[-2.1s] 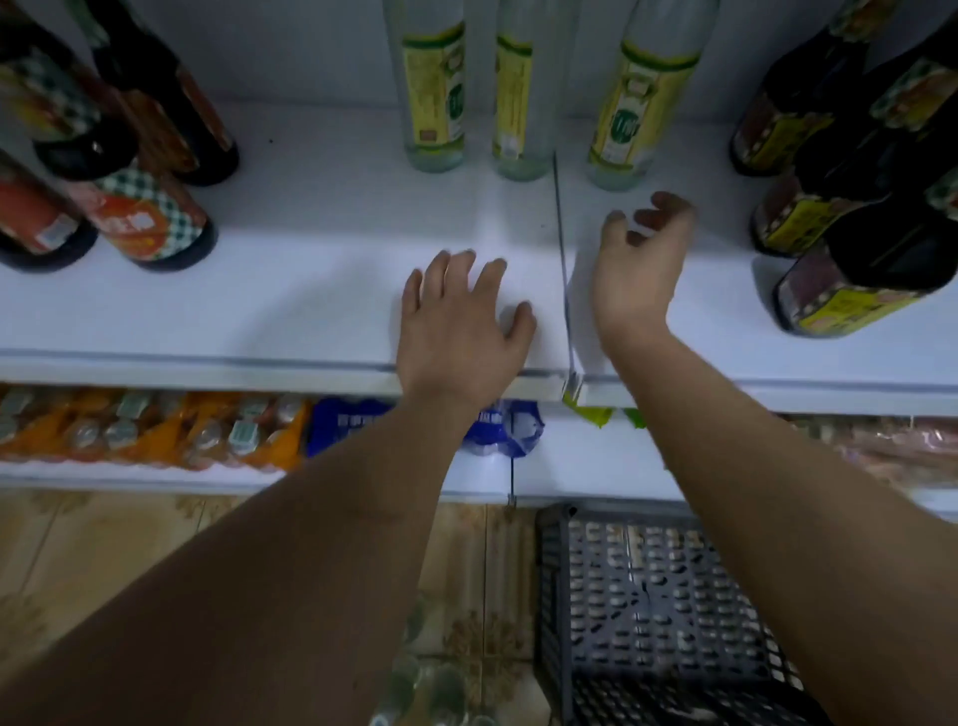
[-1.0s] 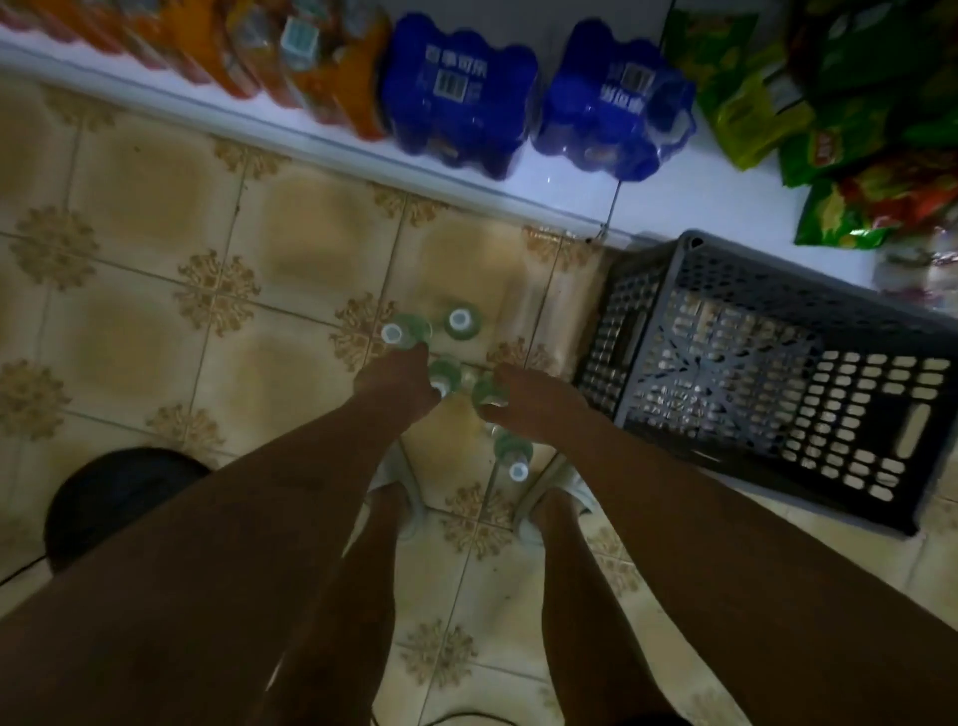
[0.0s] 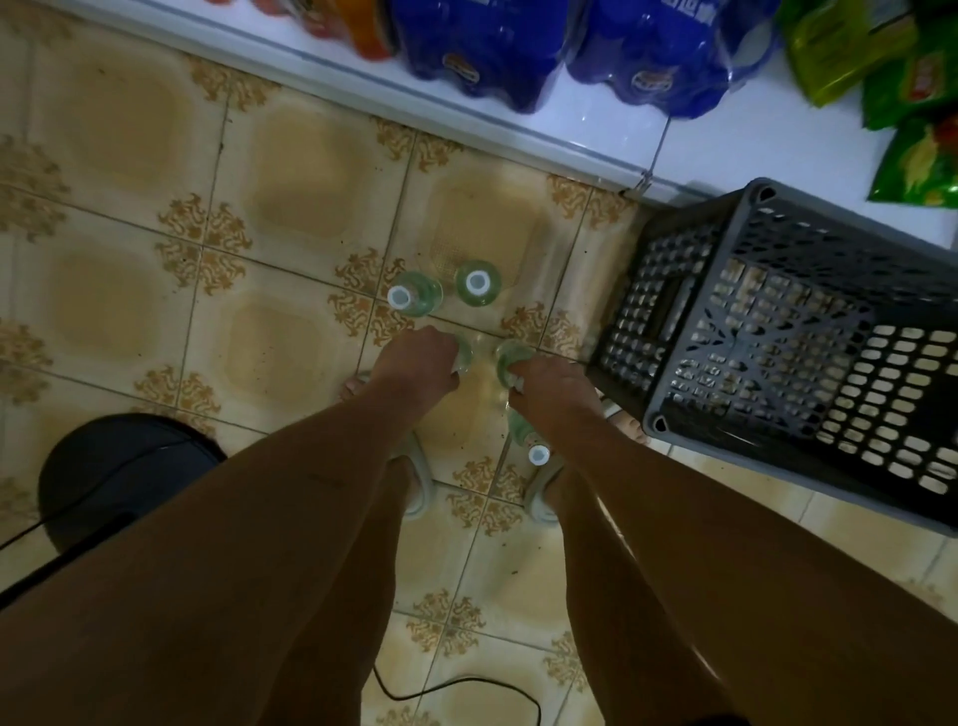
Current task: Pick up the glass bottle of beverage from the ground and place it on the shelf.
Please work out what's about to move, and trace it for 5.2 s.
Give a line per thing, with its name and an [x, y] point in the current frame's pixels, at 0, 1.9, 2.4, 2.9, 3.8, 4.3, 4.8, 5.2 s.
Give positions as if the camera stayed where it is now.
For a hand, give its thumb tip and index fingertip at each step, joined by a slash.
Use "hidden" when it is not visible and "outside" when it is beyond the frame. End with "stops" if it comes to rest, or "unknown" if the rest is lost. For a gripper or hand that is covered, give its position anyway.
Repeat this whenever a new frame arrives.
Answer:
clear glass bottle with yellow label: [455, 353] hidden hidden hidden hidden outside stops

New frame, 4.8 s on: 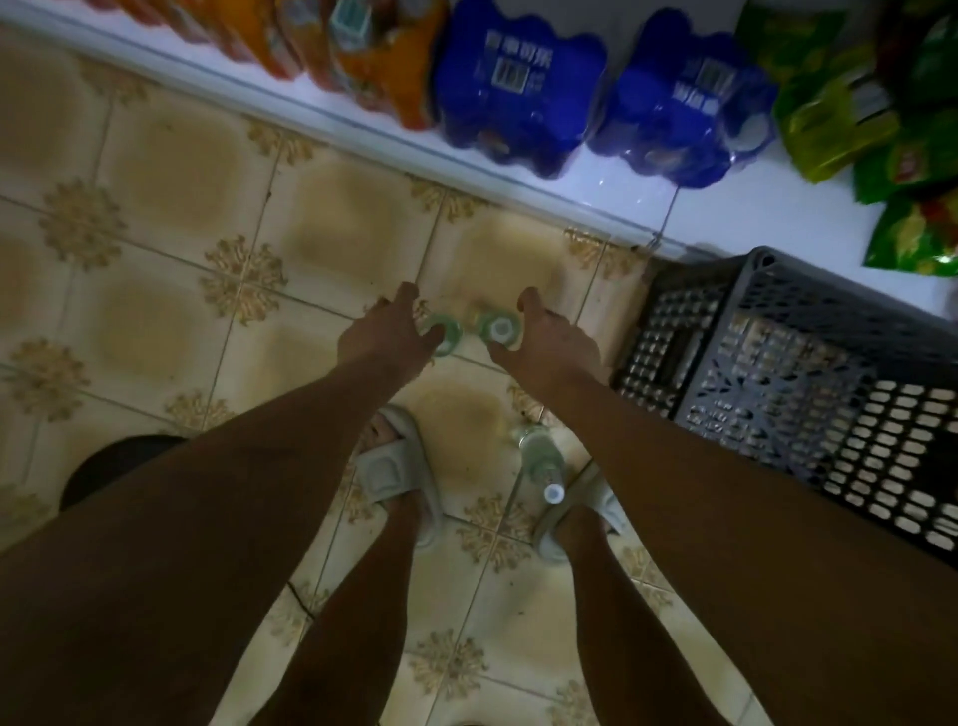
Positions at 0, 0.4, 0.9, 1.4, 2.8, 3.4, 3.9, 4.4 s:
clear glass bottle with yellow label: [498, 326] [485, 326] [489, 329] [533, 339] hidden hidden hidden hidden
left hand: [442, 323]/[417, 296] [447, 335]/[425, 299] [441, 340]/[437, 316] [441, 344]/[437, 320] unknown
right hand: [488, 338]/[517, 301] [490, 334]/[492, 311] [492, 335]/[494, 316] [539, 343]/[538, 323] unknown

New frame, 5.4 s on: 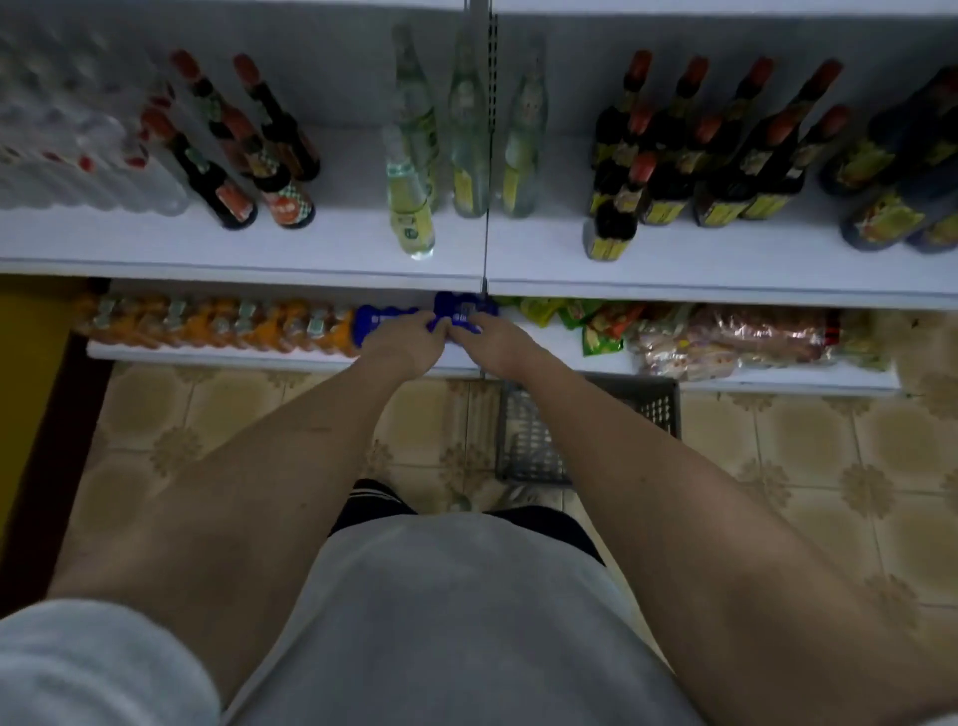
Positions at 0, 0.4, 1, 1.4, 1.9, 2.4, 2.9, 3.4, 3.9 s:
clear glass bottle with yellow label: [458, 498] [458, 498] [452, 503] [445, 498] [429, 455] [466, 366] [460, 246] [464, 214] [467, 201]
left hand: [442, 320]/[431, 326] [423, 440]/[417, 436] [421, 513]/[421, 504] [419, 505]/[423, 488] [430, 480]/[428, 433] [478, 363]/[465, 336] [467, 217]/[459, 226] [474, 213]/[454, 196] [474, 200]/[463, 189]
right hand: [450, 331]/[460, 353] [428, 466]/[444, 461] [446, 520]/[448, 519] [442, 510]/[442, 513] [417, 447]/[426, 457] [449, 328]/[453, 337] [449, 195]/[466, 195] [453, 156]/[462, 158] [456, 150]/[464, 146]

